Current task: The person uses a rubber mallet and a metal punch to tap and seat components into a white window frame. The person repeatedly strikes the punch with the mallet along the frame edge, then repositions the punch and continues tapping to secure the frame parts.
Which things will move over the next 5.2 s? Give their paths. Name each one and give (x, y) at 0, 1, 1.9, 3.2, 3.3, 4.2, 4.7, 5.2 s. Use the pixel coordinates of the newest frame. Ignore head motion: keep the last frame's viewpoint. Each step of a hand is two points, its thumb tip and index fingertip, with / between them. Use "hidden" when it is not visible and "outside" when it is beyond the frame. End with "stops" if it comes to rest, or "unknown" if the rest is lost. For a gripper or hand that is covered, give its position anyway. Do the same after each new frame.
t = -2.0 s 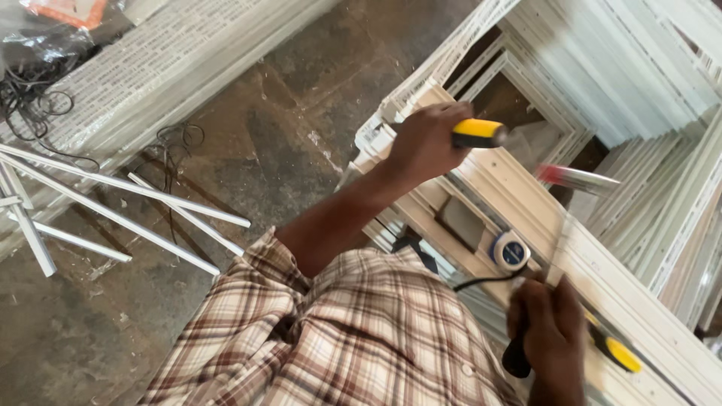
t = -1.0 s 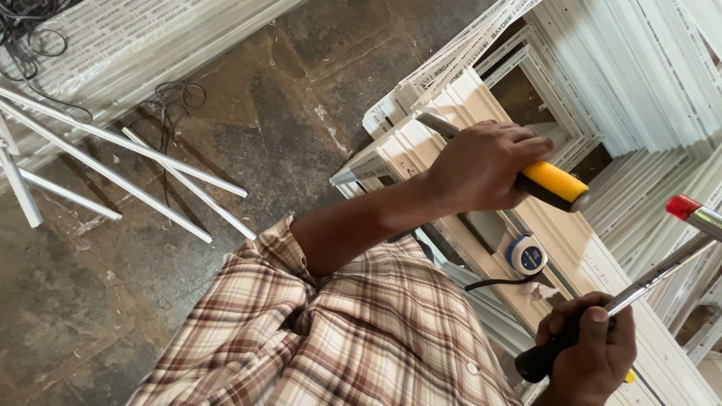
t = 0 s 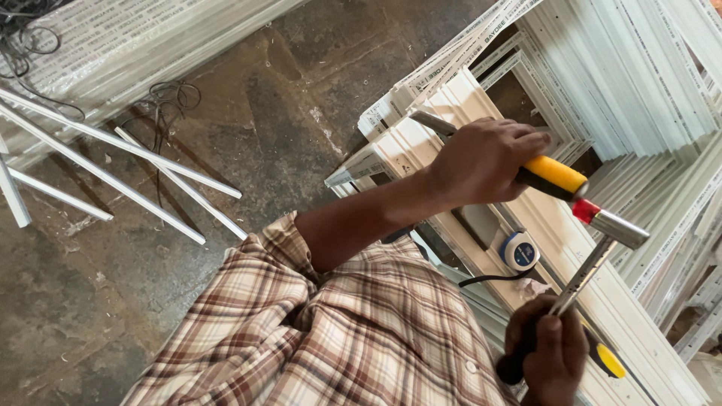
steel mallet with red tip and black grip: (571, 293) (681, 364) (640, 311) (673, 297) (671, 294) (673, 286) (609, 256) (686, 294)
narrow chisel with yellow and black handle: (510, 161) (472, 140) (514, 140) (530, 136) (527, 133) (511, 88) (471, 85) (547, 131)
left hand: (532, 176)/(548, 143) (494, 152)/(503, 122) (542, 154)/(554, 122) (563, 155)/(580, 116) (555, 154)/(576, 109) (552, 99)/(538, 76) (510, 83)/(496, 73) (589, 143)/(580, 121)
right hand: (557, 319)/(536, 312) (666, 345)/(635, 334) (611, 326)/(583, 320) (663, 304)/(624, 308) (659, 302)/(619, 309) (627, 329)/(627, 314) (603, 262)/(552, 283) (652, 305)/(640, 297)

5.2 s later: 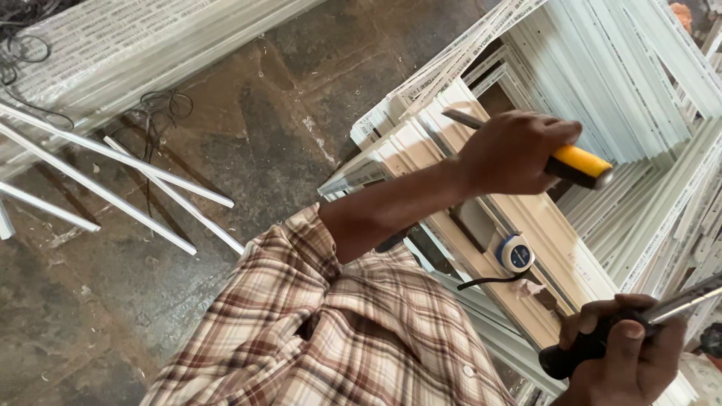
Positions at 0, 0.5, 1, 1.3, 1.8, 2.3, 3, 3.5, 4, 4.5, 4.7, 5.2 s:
steel mallet with red tip and black grip: (666, 308) (652, 307) (593, 283) (683, 369) (691, 288) (646, 281) (606, 275) (632, 287) (622, 292) (620, 285) (620, 285) (594, 275)
narrow chisel with yellow and black handle: (536, 152) (531, 131) (532, 115) (530, 105) (511, 113) (538, 147) (533, 132) (531, 145) (528, 143) (532, 133) (534, 133) (532, 127)
left hand: (574, 165)/(567, 144) (569, 141)/(568, 108) (558, 122)/(560, 100) (567, 115)/(550, 96) (551, 128)/(538, 107) (575, 162)/(571, 137) (567, 134)/(550, 125) (556, 145)/(553, 132) (545, 144)/(544, 133) (546, 132)/(547, 120) (549, 132)/(550, 119) (550, 123)/(545, 117)
right hand: (636, 318)/(624, 311) (621, 319)/(609, 317) (573, 295)/(566, 287) (695, 337)/(679, 313) (682, 295)/(635, 297) (638, 295)/(602, 296) (611, 305)/(579, 294) (598, 300)/(582, 309) (612, 324)/(579, 305) (608, 309)/(578, 303) (606, 310)/(577, 303) (589, 306)/(568, 298)

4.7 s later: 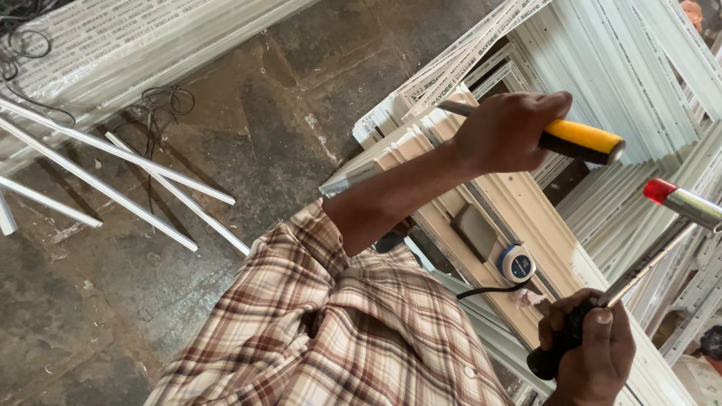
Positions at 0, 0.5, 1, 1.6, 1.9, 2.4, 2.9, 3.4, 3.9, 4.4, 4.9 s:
steel mallet with red tip and black grip: (620, 286) (594, 276) (601, 271) (673, 306) (660, 305) (651, 294) (650, 270) (689, 260) (658, 287) (649, 294) (718, 398)
narrow chisel with yellow and black handle: (535, 132) (533, 126) (470, 93) (567, 117) (564, 106) (565, 96) (562, 83) (502, 52) (554, 135) (560, 116) (559, 103)
left hand: (550, 131)/(551, 117) (551, 122)/(546, 115) (502, 91)/(495, 83) (583, 126)/(598, 99) (580, 110)/(591, 90) (587, 99)/(587, 82) (586, 83)/(579, 68) (534, 51)/(532, 33) (574, 142)/(577, 130) (579, 120)/(591, 101) (583, 107)/(576, 94)
right hand: (606, 311)/(577, 304) (589, 307)/(568, 298) (579, 289)/(549, 310) (655, 322)/(616, 320) (649, 316)/(611, 316) (635, 309)/(600, 307) (630, 296)/(611, 285) (676, 278)/(635, 268) (635, 296)/(608, 297) (636, 304)/(608, 305) outside/(691, 332)

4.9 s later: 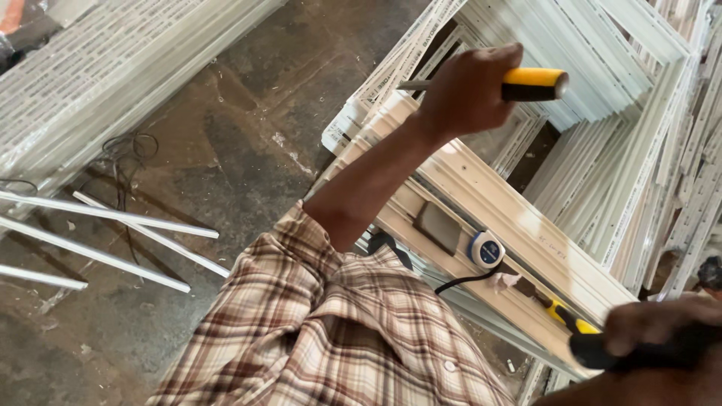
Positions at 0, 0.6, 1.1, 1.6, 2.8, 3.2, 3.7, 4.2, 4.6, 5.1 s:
steel mallet with red tip and black grip: (683, 350) (616, 234) (590, 244) (581, 246) (541, 214) (507, 204) (584, 248) (579, 265) (576, 268) (572, 270)
narrow chisel with yellow and black handle: (492, 85) (509, 91) (494, 93) (493, 90) (463, 83) (440, 71) (376, 86) (359, 81) (343, 97) (348, 96)
left hand: (516, 84)/(506, 73) (532, 95)/(539, 70) (517, 97)/(520, 77) (516, 95)/(516, 74) (501, 82)/(479, 75) (465, 78)/(466, 63) (398, 89)/(390, 72) (384, 88)/(380, 82) (369, 91)/(375, 85) (379, 93)/(377, 88)
right hand: (699, 299)/(648, 289) (602, 247)/(575, 256) (579, 256)/(559, 263) (569, 258)/(550, 264) (540, 247)/(519, 256) (498, 224)/(497, 240) (573, 258)/(550, 269) (567, 272)/(547, 284) (564, 276)/(547, 290) (561, 276)/(544, 287)

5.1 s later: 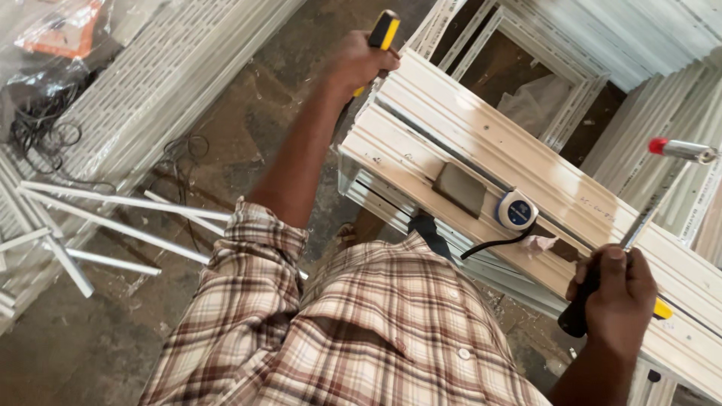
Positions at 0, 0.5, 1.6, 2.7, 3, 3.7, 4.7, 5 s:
steel mallet with red tip and black grip: (630, 237) (657, 243) (682, 259) (664, 249) (659, 248) (647, 246) outside (706, 266)
narrow chisel with yellow and black handle: (365, 70) (351, 50) (495, 80) (495, 79) (489, 79) (488, 61) (470, 45) (541, 155)
left hand: (397, 62)/(395, 58) (383, 50)/(364, 49) (534, 115)/(555, 66) (531, 98)/(550, 64) (526, 97)/(541, 67) (533, 79)/(528, 48) (501, 54)/(494, 31) (555, 161)/(577, 143)
right hand: (615, 244)/(595, 258) (637, 254)/(613, 270) (668, 266)/(634, 282) (652, 259)/(625, 269) (649, 257)/(621, 267) (638, 255)/(610, 265) (696, 253)/(655, 260) (687, 273)/(650, 283)

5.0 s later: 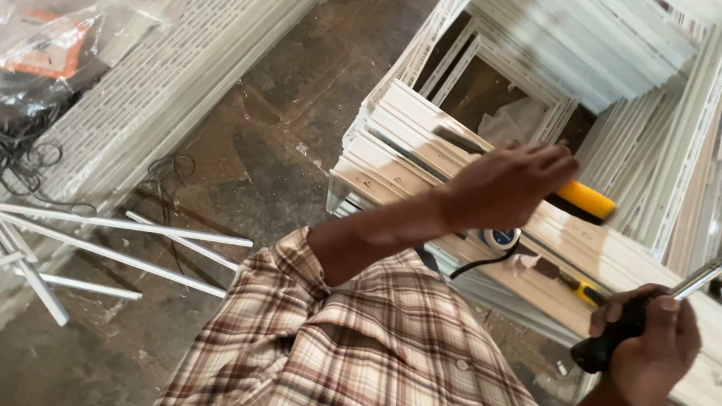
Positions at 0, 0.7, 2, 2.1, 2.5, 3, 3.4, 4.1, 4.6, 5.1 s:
steel mallet with red tip and black grip: (683, 289) outside outside outside outside (714, 308) (706, 296) (699, 294) (698, 295) (688, 290)
narrow chisel with yellow and black handle: (532, 180) (554, 210) (590, 208) stops
wide chisel with yellow and black handle: (584, 291) (584, 291) (539, 146) (524, 130) (516, 114) (518, 114) (510, 123) (510, 117) (507, 120) (520, 82)
left hand: (543, 186)/(564, 170) (539, 220)/(576, 212) (554, 173)/(576, 138) (543, 154)/(551, 113) (535, 143)/(545, 100) (554, 106)/(554, 98) (544, 131)/(548, 111) (542, 130)/(545, 103) (533, 130)/(539, 107) (551, 83)/(548, 61)
right hand: (666, 296)/(632, 304) outside outside/(693, 373) outside/(698, 353) outside/(680, 338) (704, 320)/(662, 322) (696, 309)/(659, 315) (687, 304)/(650, 313) (688, 306)/(649, 310) (678, 299)/(639, 307)

